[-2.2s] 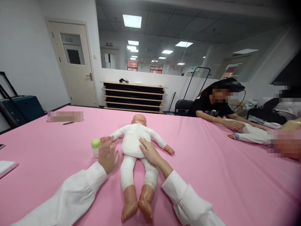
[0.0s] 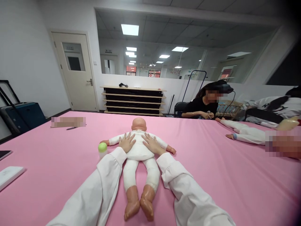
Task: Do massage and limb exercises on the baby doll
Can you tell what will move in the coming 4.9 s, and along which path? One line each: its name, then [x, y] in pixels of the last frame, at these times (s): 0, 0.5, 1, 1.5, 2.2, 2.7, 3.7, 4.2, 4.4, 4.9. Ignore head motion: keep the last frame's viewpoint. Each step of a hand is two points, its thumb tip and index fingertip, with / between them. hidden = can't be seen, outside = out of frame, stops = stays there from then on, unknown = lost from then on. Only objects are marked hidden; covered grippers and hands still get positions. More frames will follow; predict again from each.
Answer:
left hand: [135, 140]/[134, 134] [135, 138]/[135, 133] [121, 140]/[121, 133] [126, 141]/[127, 134] [123, 140]/[123, 134] [142, 147]/[144, 140] [127, 148]/[129, 143] [141, 137]/[144, 131] [140, 137]/[139, 132] [136, 141]/[135, 133]
right hand: [143, 141]/[141, 135] [143, 137]/[144, 132] [162, 145]/[163, 137] [154, 142]/[153, 136] [159, 143]/[159, 136] [142, 145]/[143, 139] unknown

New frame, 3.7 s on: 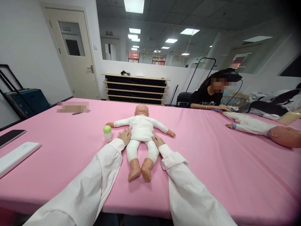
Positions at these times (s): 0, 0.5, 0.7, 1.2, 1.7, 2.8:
left hand: [130, 132]/[131, 128] [143, 123]/[146, 117] [142, 123]/[141, 118] [138, 126]/[137, 119] [139, 148]/[143, 150] [140, 150]/[145, 152]

